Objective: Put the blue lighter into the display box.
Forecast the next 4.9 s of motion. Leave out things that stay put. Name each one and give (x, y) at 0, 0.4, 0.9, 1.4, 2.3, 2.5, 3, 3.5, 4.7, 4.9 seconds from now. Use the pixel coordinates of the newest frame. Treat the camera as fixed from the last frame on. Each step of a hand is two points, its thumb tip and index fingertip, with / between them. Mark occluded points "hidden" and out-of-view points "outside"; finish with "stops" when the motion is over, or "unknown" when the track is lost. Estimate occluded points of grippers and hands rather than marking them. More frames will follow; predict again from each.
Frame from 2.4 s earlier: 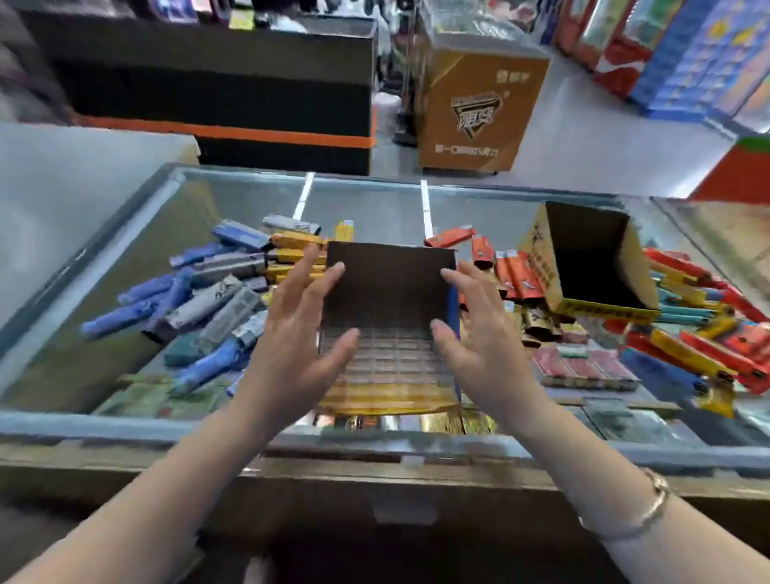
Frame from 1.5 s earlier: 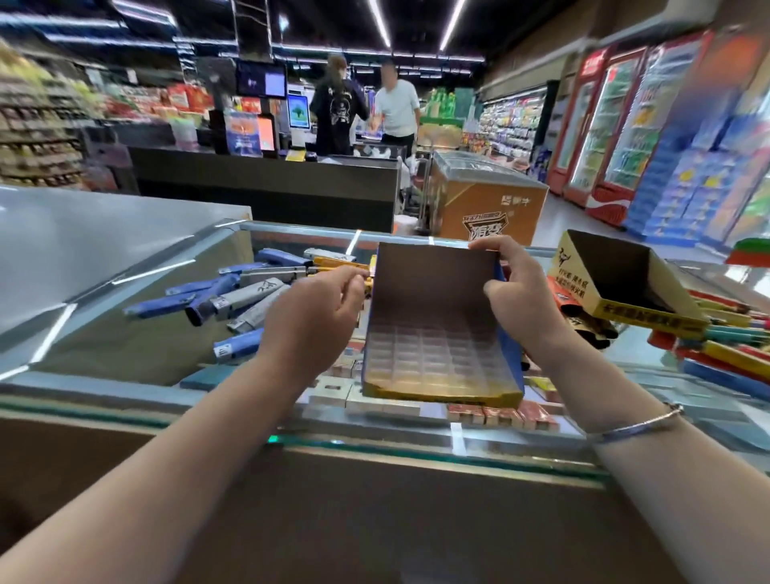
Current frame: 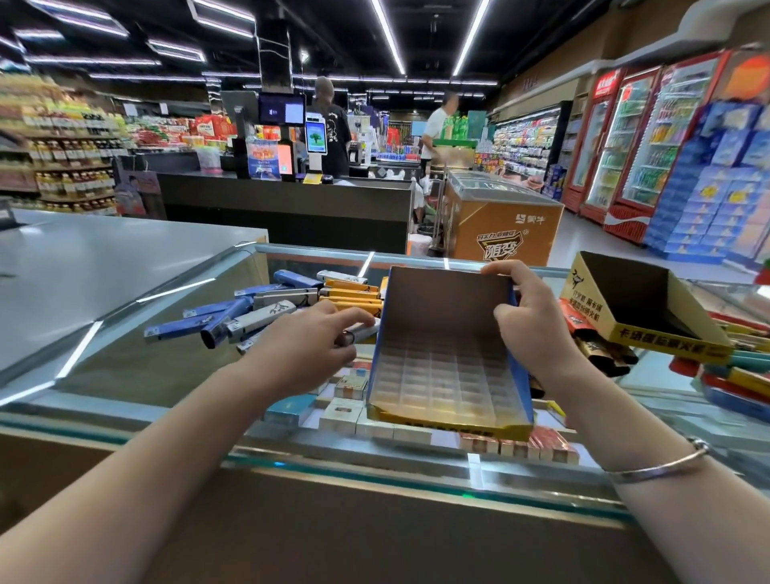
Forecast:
gray lighter: (359, 332) (351, 336) (420, 248) (478, 266) (399, 308) (397, 307) hidden hidden (399, 304) (399, 304)
blue lighter: hidden hidden (409, 265) (389, 277) (363, 315) (364, 314) (382, 271) (413, 254) (423, 304) (421, 304)
blue lighter: hidden hidden hidden hidden (335, 351) (337, 349) (350, 336) hidden hidden hidden
left hand: (363, 342)/(377, 312) (370, 343)/(368, 317) (429, 279)/(442, 245) (408, 245)/(403, 217) (397, 268)/(399, 288) (388, 256)/(396, 284) (404, 240)/(389, 257) (434, 279)/(419, 273) (406, 324)/(407, 287) (407, 321)/(408, 291)
right hand: (497, 303)/(477, 267) (499, 303)/(479, 267) (475, 286)/(469, 244) (482, 257)/(486, 240) (409, 282)/(395, 276) (411, 293)/(388, 268) (389, 304)/(389, 262) (417, 259)/(422, 236) (431, 285)/(418, 271) (433, 287)/(414, 265)

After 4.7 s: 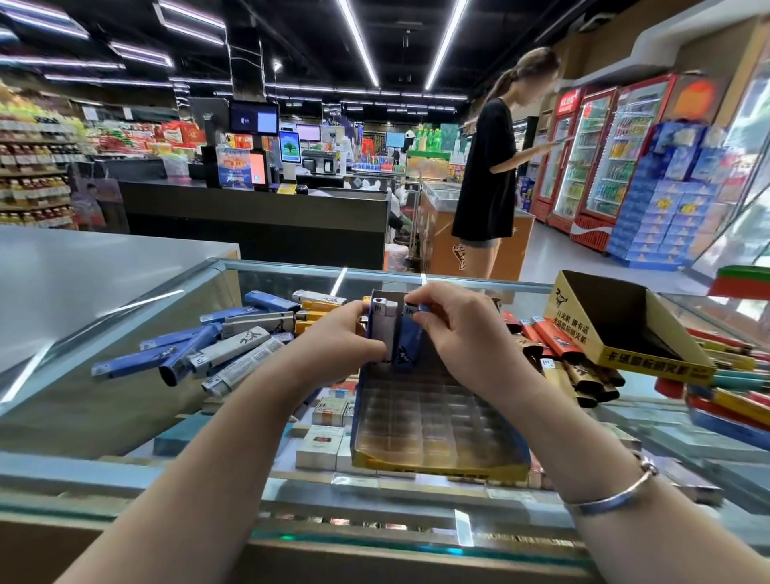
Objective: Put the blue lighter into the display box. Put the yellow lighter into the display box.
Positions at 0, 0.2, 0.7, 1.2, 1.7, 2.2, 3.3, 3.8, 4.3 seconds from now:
blue lighter: hidden hidden (353, 313) (417, 261) (445, 306) (407, 344) stops
yellow lighter: hidden hidden hidden hidden hidden hidden hidden (344, 331) (300, 323)
yellow lighter: hidden hidden hidden hidden hidden hidden hidden (345, 324) (313, 283)
left hand: (389, 351)/(389, 311) (390, 348)/(390, 315) (336, 286)/(326, 238) (349, 302)/(351, 252) (359, 342)/(389, 297) (367, 342)/(391, 296) (359, 376)/(346, 315) (354, 360)/(354, 317) (331, 293)/(320, 265)
right hand: (415, 311)/(402, 296) (418, 313)/(397, 290) (360, 345)/(365, 305) (449, 269)/(439, 257) (443, 273)/(452, 259) (408, 322)/(395, 301) (481, 305)/(455, 296) stops

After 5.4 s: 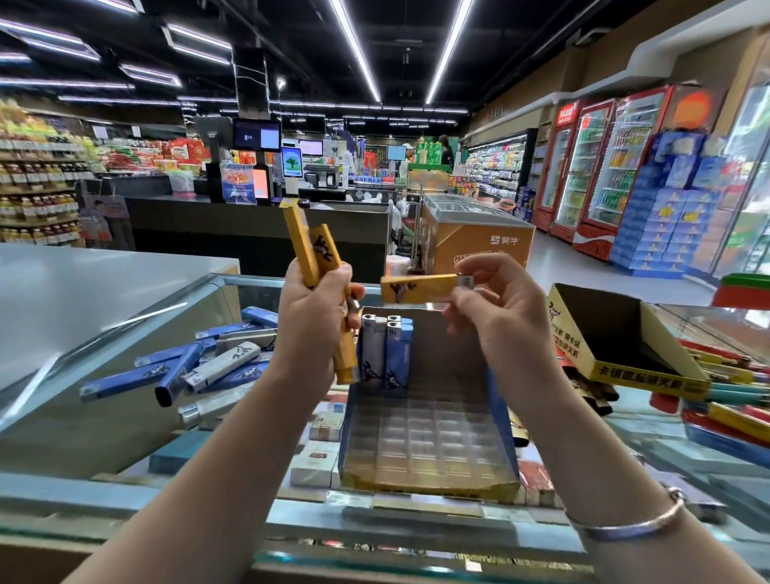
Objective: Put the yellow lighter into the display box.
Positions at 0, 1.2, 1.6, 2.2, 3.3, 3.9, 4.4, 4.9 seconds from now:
yellow lighter: (425, 288) (424, 347) (423, 354) stops
yellow lighter: (344, 347) (304, 392) (303, 393) (329, 355) (445, 310) (448, 326) (464, 319) (425, 326)
yellow lighter: (328, 260) (359, 307) (358, 307) (328, 271) (351, 287) (351, 307) stops
yellow lighter: (302, 244) (351, 290) (350, 290) (302, 258) (336, 269) (339, 285) (343, 288) (344, 289)
left hand: (346, 263)/(344, 263) (369, 336)/(365, 329) (372, 335)/(367, 328) (339, 258)/(351, 265) (363, 301)/(360, 303) (372, 331)/(363, 324) stops
right hand: (450, 290)/(454, 269) (426, 322)/(415, 307) (424, 325)/(412, 314) (400, 320)/(402, 319) (462, 288)/(459, 264) (445, 299)/(439, 278) (457, 294)/(447, 273) (431, 304)/(417, 299)

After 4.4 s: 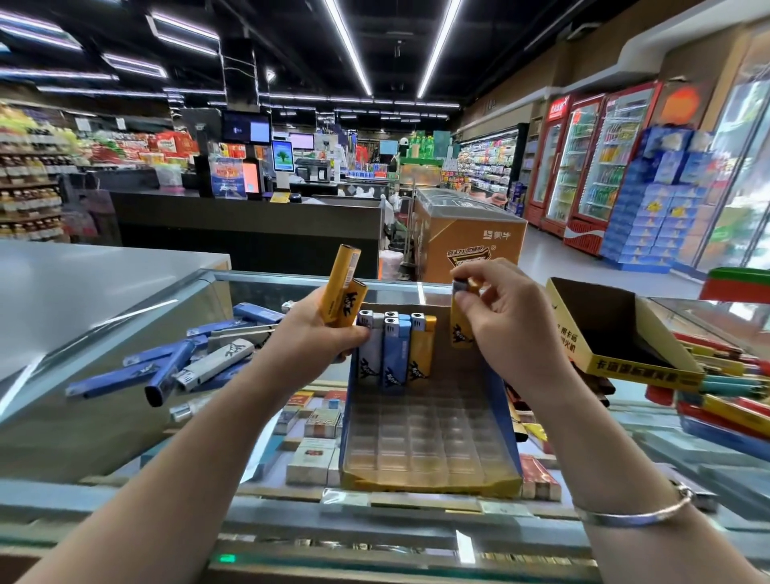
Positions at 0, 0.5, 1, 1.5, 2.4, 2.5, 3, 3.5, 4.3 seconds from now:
blue lighter: (395, 354) (395, 354) (395, 354) (395, 354) (395, 349) (396, 352) (411, 290) (397, 312) (396, 318)
yellow lighter: (462, 314) (423, 322) (421, 317) (426, 322) hidden hidden hidden hidden hidden
right hand: (455, 289)/(446, 268) (429, 299)/(414, 294) (428, 299)/(409, 290) (437, 304)/(412, 303) (380, 326)/(384, 298) (378, 337)/(387, 307) (422, 269)/(427, 257) (386, 298)/(382, 294) (390, 304)/(382, 308)

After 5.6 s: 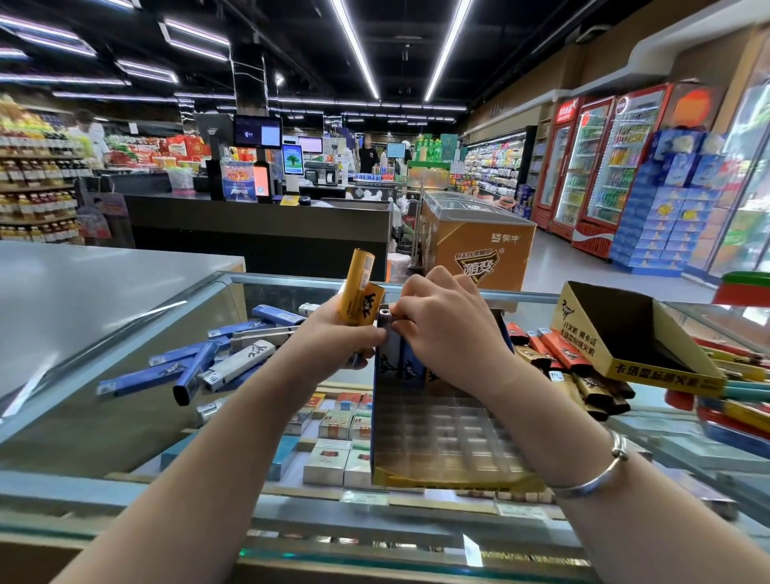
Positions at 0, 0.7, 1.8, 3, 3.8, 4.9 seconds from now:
yellow lighter: (369, 306) (364, 276) (443, 353) (443, 357) (443, 357) hidden
yellow lighter: (355, 287) (311, 255) (368, 296) (346, 275) (416, 282) (445, 358)
left hand: (392, 328)/(388, 315) (354, 264)/(371, 270) (385, 317)/(383, 337) (376, 279)/(386, 283) (379, 281)/(390, 290) (390, 379)/(393, 314)
right hand: (388, 315)/(390, 308) (377, 315)/(390, 298) (442, 323)/(424, 312) (415, 328)/(407, 315) (436, 290)/(439, 285) (433, 328)/(432, 322)

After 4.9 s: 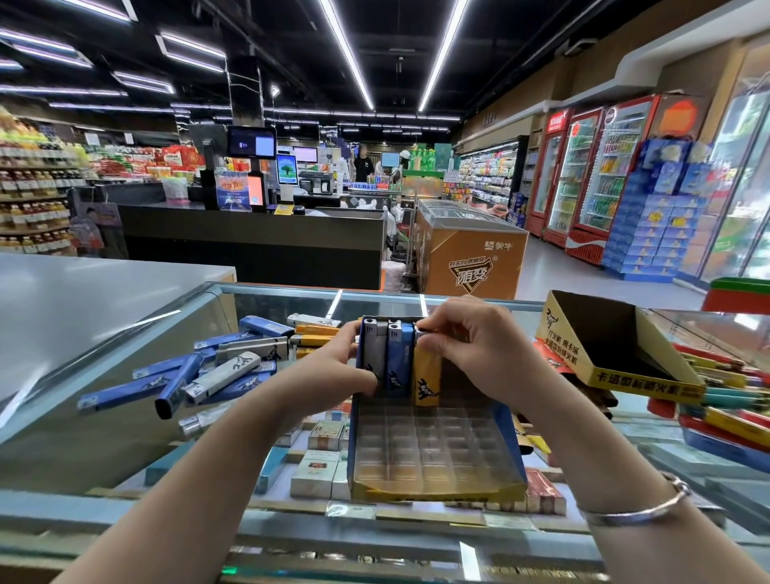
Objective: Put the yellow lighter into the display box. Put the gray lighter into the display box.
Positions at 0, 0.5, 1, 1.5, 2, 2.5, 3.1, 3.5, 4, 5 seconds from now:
yellow lighter: (427, 368) (425, 377) (423, 378) (416, 379) stops
blue lighter: hidden hidden hidden hidden hidden hidden (392, 292) (403, 283) (402, 310) (393, 367)
bunch of gray and blue lighters: (221, 387) (221, 387) (221, 387) (238, 387) (254, 387) (282, 356) (356, 287) (335, 288) (327, 308) (334, 312)
left hand: (375, 389)/(379, 324) (373, 388)/(377, 323) (365, 353)/(345, 306) (301, 402)/(292, 349) (237, 427)/(275, 359) (277, 393)/(285, 359) (396, 278)/(383, 260) (378, 282)/(362, 269) (354, 327)/(344, 311) (363, 334)/(355, 315)
right hand: (415, 338)/(415, 332) (412, 352)/(422, 345) (406, 350)/(417, 345) (400, 347)/(407, 343) (399, 347)/(407, 341) (400, 346)/(407, 342) (383, 344)/(398, 310) (421, 303)/(415, 300) (415, 300)/(417, 290) (383, 348)/(392, 335)

